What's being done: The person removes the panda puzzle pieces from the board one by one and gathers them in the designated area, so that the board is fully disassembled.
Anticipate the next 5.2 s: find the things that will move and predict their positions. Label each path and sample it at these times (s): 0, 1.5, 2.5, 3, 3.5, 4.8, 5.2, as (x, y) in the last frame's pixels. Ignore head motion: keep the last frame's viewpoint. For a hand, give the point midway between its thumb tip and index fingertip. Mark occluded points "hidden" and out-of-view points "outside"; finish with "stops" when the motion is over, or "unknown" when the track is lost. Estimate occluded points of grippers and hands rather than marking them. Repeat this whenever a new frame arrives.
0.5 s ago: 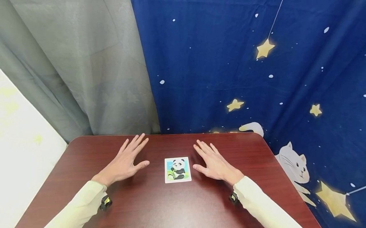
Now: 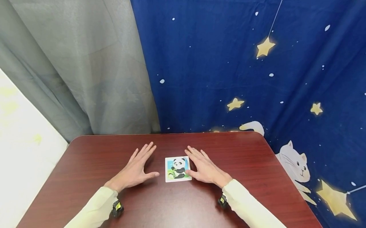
left hand: (154, 160) (165, 168) unknown
right hand: (182, 161) (169, 164) (167, 164) (166, 164) (167, 165) (164, 162) (165, 158)

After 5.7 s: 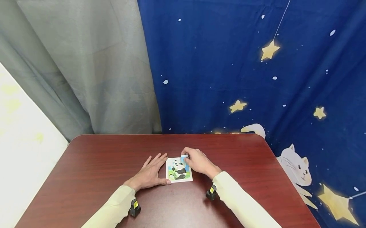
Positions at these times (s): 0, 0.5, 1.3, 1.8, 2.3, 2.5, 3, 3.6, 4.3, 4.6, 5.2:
light blue corner puzzle piece: (184, 158) (193, 157) stops
right hand: (179, 158) (190, 157) (193, 156) (193, 156) (191, 153) (187, 151) (179, 158) (175, 163) stops

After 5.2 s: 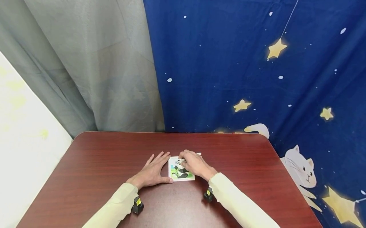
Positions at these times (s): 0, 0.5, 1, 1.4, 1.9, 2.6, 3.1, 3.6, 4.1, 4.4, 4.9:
white panda head puzzle piece: (180, 161) (180, 161) (182, 161) (190, 158) (204, 156) (207, 154) (209, 155) stops
right hand: (177, 163) (177, 163) (177, 162) (186, 158) (201, 156) (204, 154) (203, 153) (194, 157) (186, 160) (185, 161) (184, 162)

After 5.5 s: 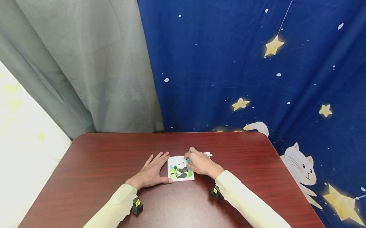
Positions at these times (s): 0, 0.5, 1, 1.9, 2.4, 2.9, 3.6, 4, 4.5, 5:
blue corner puzzle piece with panda ear: (188, 161) (187, 161) (186, 161) (198, 159) (211, 156) (216, 155) stops
right hand: (182, 162) (182, 162) (181, 163) (195, 159) (209, 156) (213, 155) (211, 153) (200, 155) (187, 157) (176, 163)

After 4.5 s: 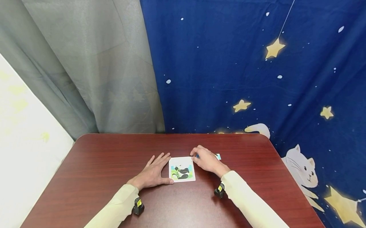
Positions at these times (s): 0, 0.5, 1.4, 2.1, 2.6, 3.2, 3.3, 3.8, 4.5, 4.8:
blue and green edge puzzle piece: (174, 170) (174, 170) (174, 170) (174, 168) (175, 168) (176, 167) (177, 168) (188, 168) (201, 167) (201, 167)
right hand: (188, 158) (177, 164) (172, 170) (170, 170) (171, 172) (172, 169) (173, 169) (184, 169) (198, 167) (199, 166)

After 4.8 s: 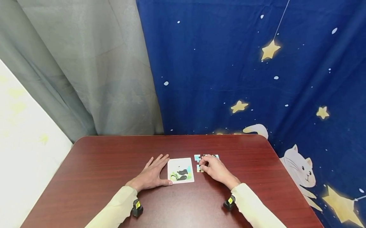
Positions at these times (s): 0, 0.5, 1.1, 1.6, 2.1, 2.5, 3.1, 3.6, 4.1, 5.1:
black and white panda body puzzle piece: (180, 170) (180, 170) (180, 170) (180, 170) (180, 170) (180, 169) (180, 168) (180, 168) (183, 169) (207, 171)
right hand: (197, 167) (194, 161) (181, 168) (176, 170) (176, 171) (176, 170) (176, 170) (175, 166) (178, 168) (205, 169)

